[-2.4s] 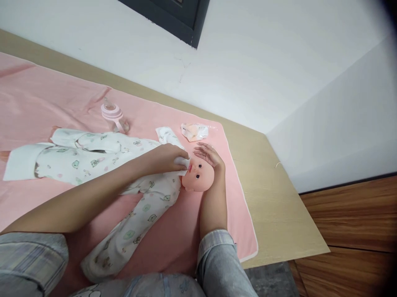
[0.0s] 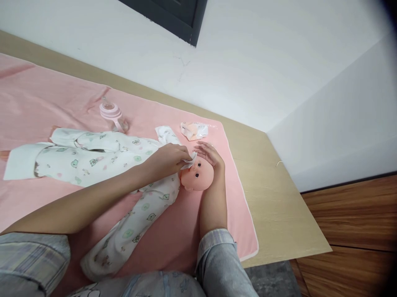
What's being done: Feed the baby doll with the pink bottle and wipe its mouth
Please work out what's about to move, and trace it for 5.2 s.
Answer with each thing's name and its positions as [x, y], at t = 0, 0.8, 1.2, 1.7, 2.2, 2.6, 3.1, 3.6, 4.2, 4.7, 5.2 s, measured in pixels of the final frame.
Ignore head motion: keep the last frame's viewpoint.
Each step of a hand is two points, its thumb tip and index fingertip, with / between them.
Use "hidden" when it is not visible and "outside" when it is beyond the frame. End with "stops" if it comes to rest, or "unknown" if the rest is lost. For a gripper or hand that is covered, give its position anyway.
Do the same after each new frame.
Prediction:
left hand: [185, 161]/[188, 166] [182, 167]/[181, 171] [183, 165]/[181, 169] [183, 161]/[181, 164] [183, 157]/[188, 160] [185, 160]/[190, 163] [183, 163]/[187, 168] [184, 162]/[187, 166] [183, 167]/[175, 173] [182, 162]/[178, 168] [182, 158]/[186, 164]

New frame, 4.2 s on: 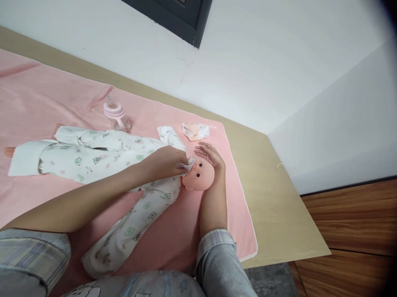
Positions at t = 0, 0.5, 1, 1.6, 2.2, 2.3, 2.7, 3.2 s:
white wipe: [189, 166] [188, 160] [190, 158] [191, 163] [190, 155] [187, 150] [185, 145] [183, 143]
left hand: [185, 167]/[176, 173] [184, 162]/[179, 168] [184, 158]/[188, 164] [184, 165]/[185, 170] [184, 157]/[190, 159] [183, 151]/[188, 152] [176, 143]/[184, 146] [168, 144]/[179, 146]
right hand: [202, 146]/[200, 143] [203, 146]/[200, 143] [203, 146]/[200, 144] [202, 146]/[200, 143] [203, 146]/[200, 144] [206, 145]/[202, 144] [194, 154]/[188, 155] [176, 145]/[185, 136]

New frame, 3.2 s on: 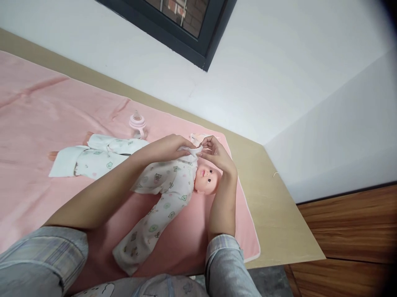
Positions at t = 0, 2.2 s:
white wipe: [195, 151] [199, 136]
left hand: [188, 152]/[195, 154] [145, 130]/[139, 117]
right hand: [197, 154]/[203, 146] [213, 158]/[221, 151]

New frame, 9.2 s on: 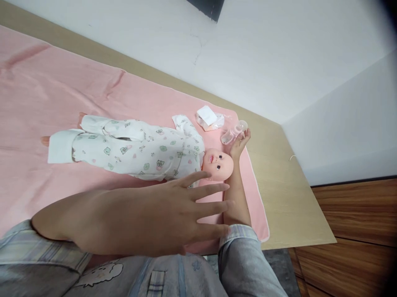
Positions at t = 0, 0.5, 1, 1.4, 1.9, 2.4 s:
pink baby bottle: hidden [234, 133] [234, 133] [234, 132] [241, 117] [212, 119]
clear bottle cap: hidden [242, 126] [242, 126] [243, 126] [252, 107] [227, 113]
left hand: [198, 242]/[225, 231] [204, 239]/[191, 241] [186, 224]/[173, 240] [200, 200]/[194, 211] [202, 135]/[207, 128] [208, 132]/[207, 107]

